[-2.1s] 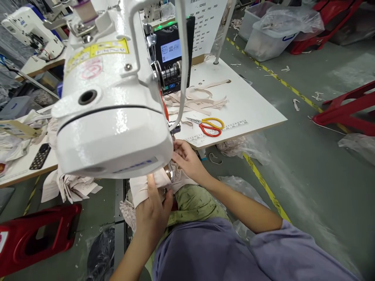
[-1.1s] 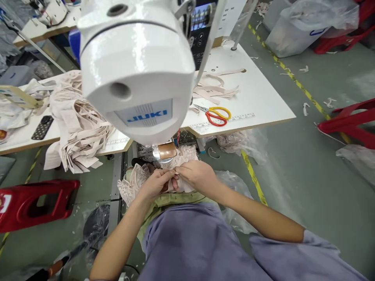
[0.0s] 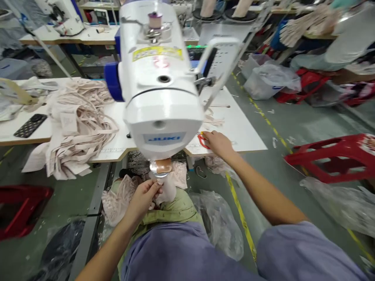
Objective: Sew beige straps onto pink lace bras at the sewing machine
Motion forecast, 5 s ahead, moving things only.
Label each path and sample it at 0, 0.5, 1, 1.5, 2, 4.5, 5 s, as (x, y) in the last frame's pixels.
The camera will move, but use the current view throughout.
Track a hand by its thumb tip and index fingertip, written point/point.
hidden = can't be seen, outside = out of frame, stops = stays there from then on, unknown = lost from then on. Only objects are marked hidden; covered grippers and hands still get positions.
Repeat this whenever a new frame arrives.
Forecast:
red and yellow scissors: (203, 140) (189, 206) (187, 204) (174, 203) (188, 198) hidden hidden
pink lace bra with beige straps: (169, 183) (162, 185) (158, 187) (155, 186) (152, 186) (152, 175) (151, 176)
left hand: (162, 181)/(161, 190) (158, 182)/(160, 191) (154, 188)/(153, 196) (151, 185)/(153, 194) (146, 185)/(147, 193) (162, 185)/(159, 165) (161, 185)/(159, 166)
right hand: (207, 140)/(205, 135) (194, 210)/(189, 198) (191, 206)/(185, 197) (178, 209)/(172, 195) (189, 199)/(184, 190) unknown

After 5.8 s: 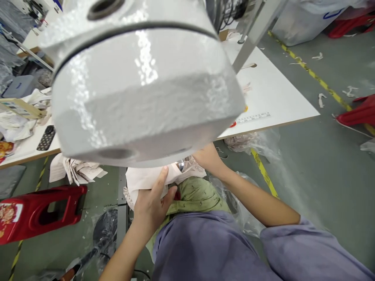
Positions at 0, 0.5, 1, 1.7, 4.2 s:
pink lace bra with beige straps: (163, 175) (163, 172) (164, 169) (193, 177) (190, 161)
left hand: (171, 187)/(165, 168) (176, 183)/(172, 164) (178, 186)/(154, 162) (191, 214)/(209, 196) (133, 192)/(133, 191)
right hand: (183, 140)/(181, 140) (186, 143)/(184, 143) (185, 156)/(185, 149) (201, 197)/(205, 203) (208, 171)/(211, 159)

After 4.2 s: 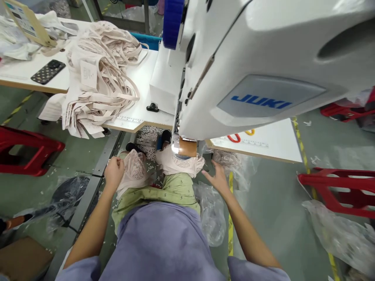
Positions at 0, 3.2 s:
pink lace bra with beige straps: (132, 172) (219, 206)
left hand: (124, 162)/(123, 162) (248, 203)/(231, 204)
right hand: (199, 170)/(205, 161) (258, 194)/(235, 192)

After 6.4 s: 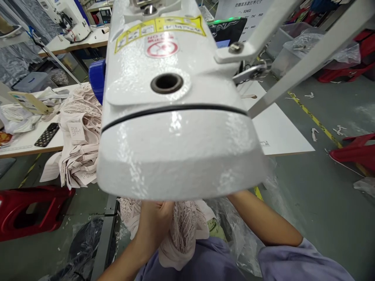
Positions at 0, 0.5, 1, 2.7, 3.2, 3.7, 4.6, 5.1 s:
pink lace bra with beige straps: (182, 230) (189, 209) (187, 208) (199, 214) (184, 204) (188, 201) (216, 244) (192, 225)
left hand: (176, 189)/(183, 184) (167, 193)/(171, 188) (169, 194)/(175, 186) (185, 200)/(187, 181) (156, 182)/(157, 190) (163, 180)/(161, 193) (196, 218)/(200, 217) (165, 225)/(162, 227)

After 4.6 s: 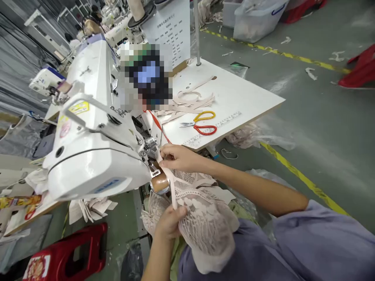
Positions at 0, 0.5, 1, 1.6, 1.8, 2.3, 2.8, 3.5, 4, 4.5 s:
pink lace bra with beige straps: (202, 222) (199, 217) (182, 208) (181, 224) (184, 224) (183, 226) (178, 237) (201, 226) (180, 232) (180, 218)
left hand: (182, 207)/(194, 206) (177, 225)/(176, 228) (153, 206)/(155, 204) (173, 214)/(176, 217) (176, 212)/(176, 214) (174, 215)/(177, 224) (171, 225)/(175, 224) (175, 224)/(175, 231) (171, 212)/(176, 213) (168, 211)/(172, 210)

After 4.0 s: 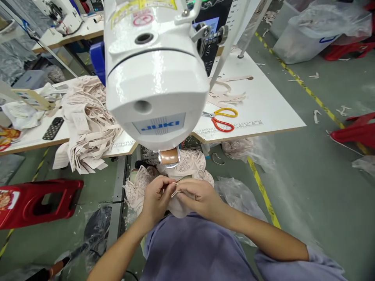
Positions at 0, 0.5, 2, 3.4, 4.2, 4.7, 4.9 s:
pink lace bra with beige straps: (179, 203) (182, 192) (181, 177) (186, 171) (189, 168) (183, 168) (184, 169)
left hand: (174, 184)/(176, 186) (172, 183)/(175, 183) (158, 171)/(167, 163) (166, 166)/(171, 158) (167, 165)/(171, 157) (162, 167)/(164, 158) (160, 166)/(157, 161)
right hand: (179, 194)/(176, 199) (183, 177)/(181, 181) (175, 157)/(179, 165) (180, 150)/(174, 151) (179, 147)/(170, 141) (180, 151)/(174, 139) (182, 152)/(181, 146)

